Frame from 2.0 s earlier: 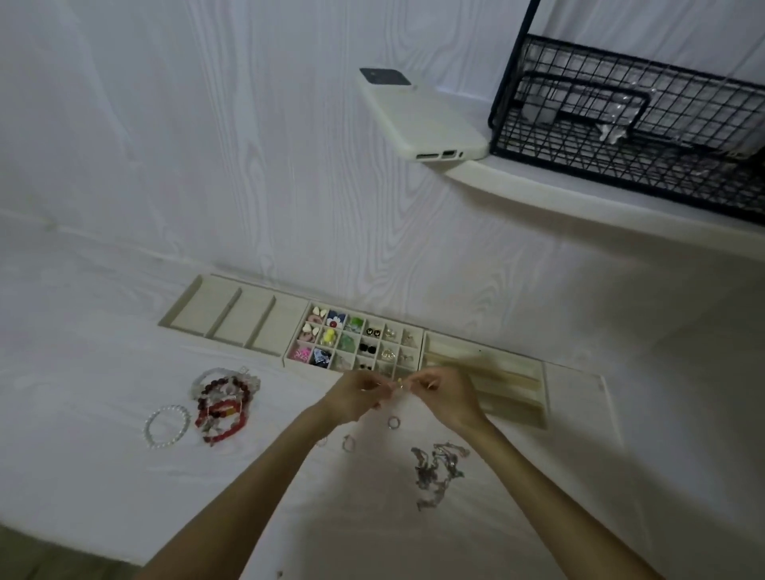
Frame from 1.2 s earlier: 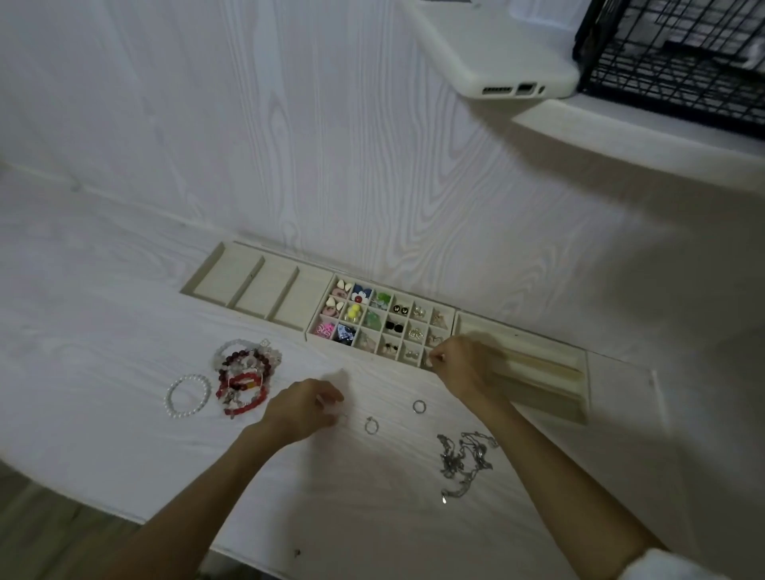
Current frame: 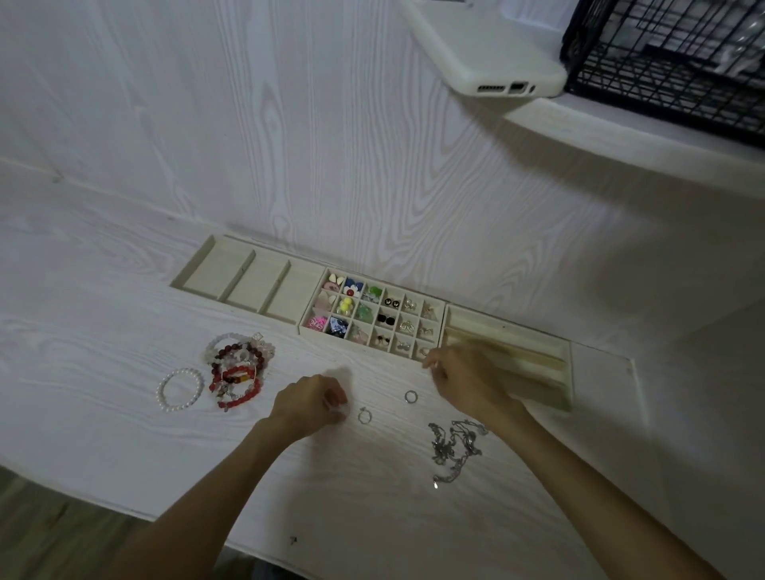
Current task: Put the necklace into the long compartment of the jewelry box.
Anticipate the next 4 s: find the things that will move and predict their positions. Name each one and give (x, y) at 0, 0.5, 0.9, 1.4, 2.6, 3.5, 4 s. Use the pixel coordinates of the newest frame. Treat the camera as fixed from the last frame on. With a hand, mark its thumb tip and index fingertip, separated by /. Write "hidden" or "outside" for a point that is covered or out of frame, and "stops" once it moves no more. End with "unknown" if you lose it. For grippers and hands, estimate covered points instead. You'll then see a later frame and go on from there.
small silver earring: hidden (340, 403) (383, 367) (429, 349) hidden (423, 346) (427, 349)
silver hoop earring: (365, 416) (366, 416) (390, 427) (480, 374) (453, 334) (482, 359) (485, 374)
left hand: (345, 413)/(343, 397) (339, 406)/(338, 398) (381, 361)/(376, 353) (430, 347)/(430, 339) (443, 322)/(440, 334) (423, 345)/(424, 344) (427, 345)/(419, 344)
right hand: (434, 366)/(421, 362) (373, 407)/(367, 412) (392, 417)/(403, 431) (485, 366)/(478, 375) (461, 323)/(456, 329) (487, 356)/(479, 359) (491, 369)/(481, 371)

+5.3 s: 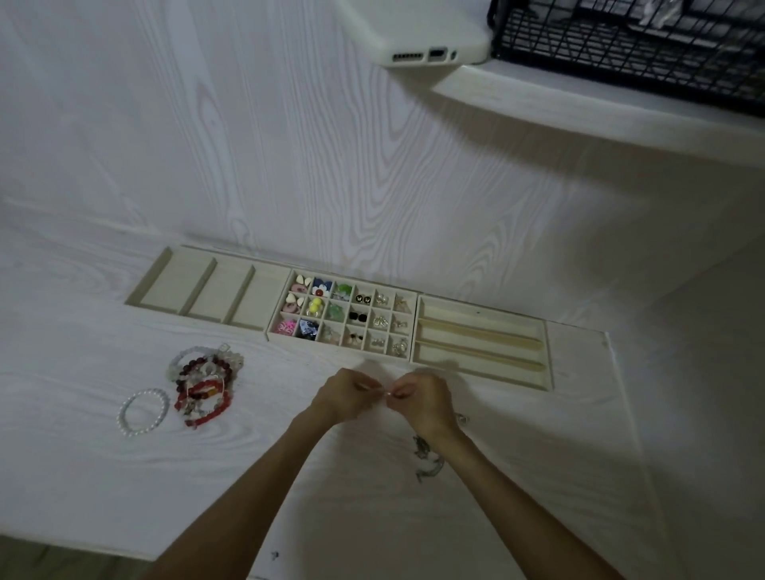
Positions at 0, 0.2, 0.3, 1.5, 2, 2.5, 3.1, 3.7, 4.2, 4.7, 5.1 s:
silver hoop earring: (390, 395) (400, 357) (406, 345) (410, 341) hidden hidden (400, 348) hidden hidden hidden hidden
silver hoop earring: (384, 395) (395, 359) (399, 346) (401, 345) hidden hidden (393, 347) hidden hidden hidden hidden
left hand: (381, 389)/(380, 388) (397, 354)/(394, 357) (401, 342)/(400, 345) (391, 361)/(386, 347) (391, 377)/(385, 352) (376, 352)/(383, 339) (385, 371)/(394, 345) (390, 380)/(385, 360) (392, 371)/(388, 358) (388, 374)/(390, 359) (387, 376)/(390, 354)
right hand: (385, 399)/(386, 394) (394, 356)/(395, 349) (403, 344)/(399, 338) (418, 339)/(401, 339) (419, 342)/(408, 350) (410, 339)/(411, 344) (408, 335)/(395, 335) (408, 336)/(393, 332) (402, 337)/(395, 337) (414, 332)/(399, 334) (413, 338)/(396, 335)

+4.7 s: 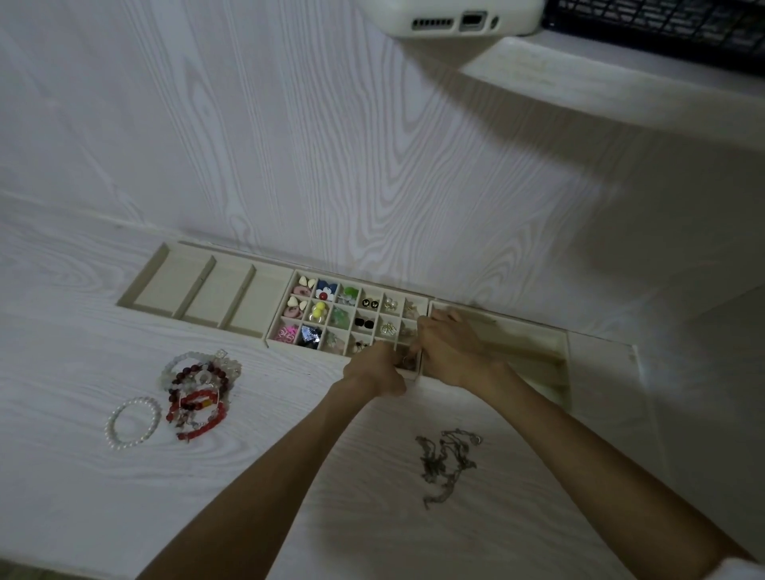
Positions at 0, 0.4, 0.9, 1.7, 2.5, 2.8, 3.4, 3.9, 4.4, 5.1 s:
silver chain necklace: (459, 444) (459, 444) (459, 444) (459, 444) (459, 444) (457, 446) (496, 459) (552, 420) (567, 370) (537, 324)
left hand: (395, 389)/(397, 372) (394, 392)/(398, 365) (394, 384)/(400, 366) (395, 381)/(399, 366) (390, 462)/(433, 431) (392, 477)/(434, 442) (509, 493)/(520, 443) (497, 434)/(507, 430) (455, 379)/(467, 372) (472, 319)/(480, 316)
right hand: (424, 345)/(408, 346) (423, 350)/(405, 346) (421, 349)/(404, 352) (431, 340)/(406, 342) (501, 462)/(484, 418) (481, 452)/(476, 450) (512, 475)/(505, 470) (663, 433)/(652, 432) (723, 381)/(708, 373) (622, 332)/(610, 330)

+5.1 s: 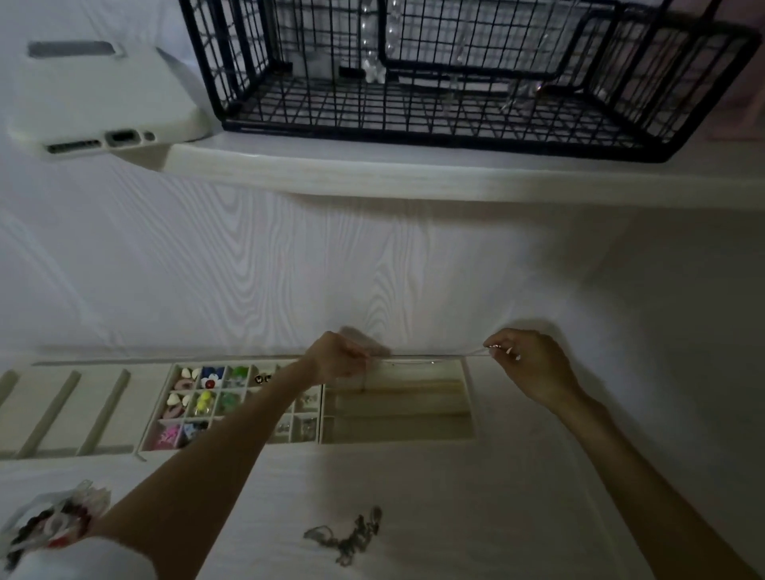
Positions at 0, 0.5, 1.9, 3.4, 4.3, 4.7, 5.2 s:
silver chain necklace: (424, 358) (412, 361) (393, 378) stops
silver chain necklace: (360, 535) (360, 535) (360, 535) (360, 535) (362, 532) (380, 526) (405, 439)
left hand: (364, 368)/(371, 363) (360, 368)/(361, 352) (336, 370)/(328, 355) (334, 382)/(350, 368) (318, 545)/(338, 516) outside/(400, 541) (340, 462)/(346, 457)
right hand: (493, 348)/(483, 348) (476, 352)/(467, 352) (447, 362)/(444, 360) (461, 364)/(436, 364) (381, 521)/(372, 510) (384, 541)/(380, 537) (478, 440)/(467, 437)

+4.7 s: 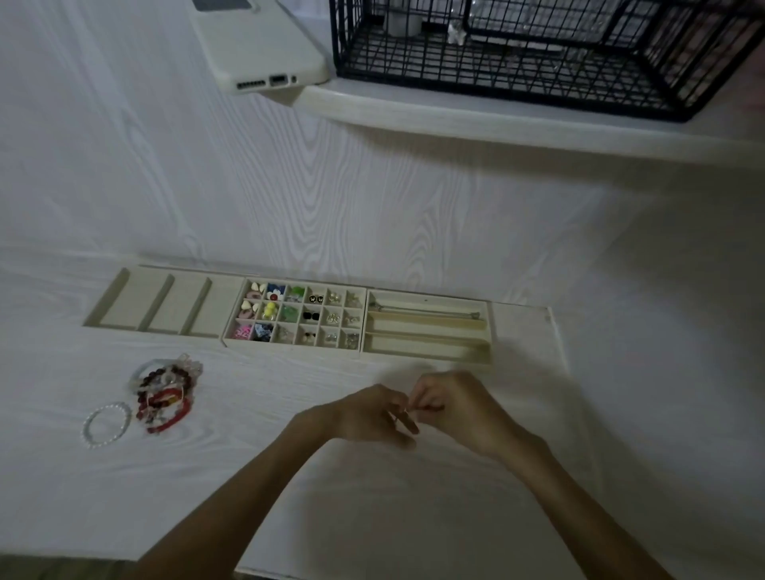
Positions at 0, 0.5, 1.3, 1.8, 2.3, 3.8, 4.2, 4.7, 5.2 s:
silver chain necklace: (406, 410) (435, 344) (445, 318) (427, 325) (425, 333) stops
left hand: (412, 446)/(420, 424) (382, 356)/(386, 354) (402, 326)/(399, 322) (376, 308)/(381, 307) (375, 313)/(377, 315) (360, 332)/(376, 312) (357, 335)/(377, 321) (359, 335)/(363, 325) (361, 333)/(367, 324)
right hand: (410, 417)/(407, 412) (494, 346)/(486, 341) (506, 315)/(499, 315) (475, 331)/(477, 325) (476, 329)/(477, 330) (511, 335)/(484, 322) (497, 333)/(470, 323) (489, 327)/(474, 329) (484, 328)/(466, 332)

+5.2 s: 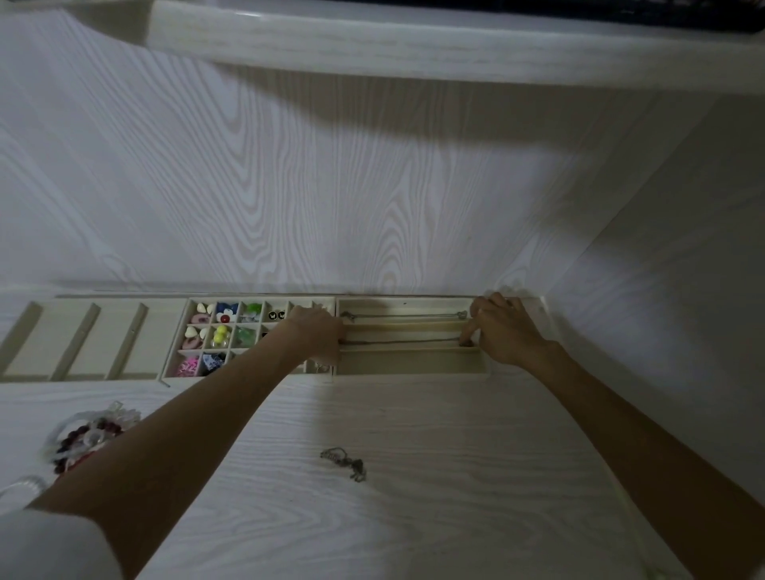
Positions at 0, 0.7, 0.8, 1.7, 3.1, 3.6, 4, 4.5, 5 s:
silver chain necklace: (345, 463) (345, 463) (345, 463) (336, 469) (432, 339) (441, 323) (432, 338) (417, 363) (414, 364)
left hand: (332, 351)/(340, 339) (344, 344)/(354, 325) (327, 377)/(340, 361) (324, 463)/(322, 458) (348, 378)/(354, 379) (371, 352)/(377, 349) (354, 342)/(369, 341) (351, 355)/(353, 351) (340, 346)/(345, 346)
right hand: (474, 330)/(454, 337) (471, 349)/(450, 357) (444, 397)/(423, 403) (344, 473)/(334, 465) (551, 294)/(538, 284) (528, 303)/(532, 299) (513, 329)/(514, 327) (479, 359)/(481, 355) (474, 348)/(479, 354)

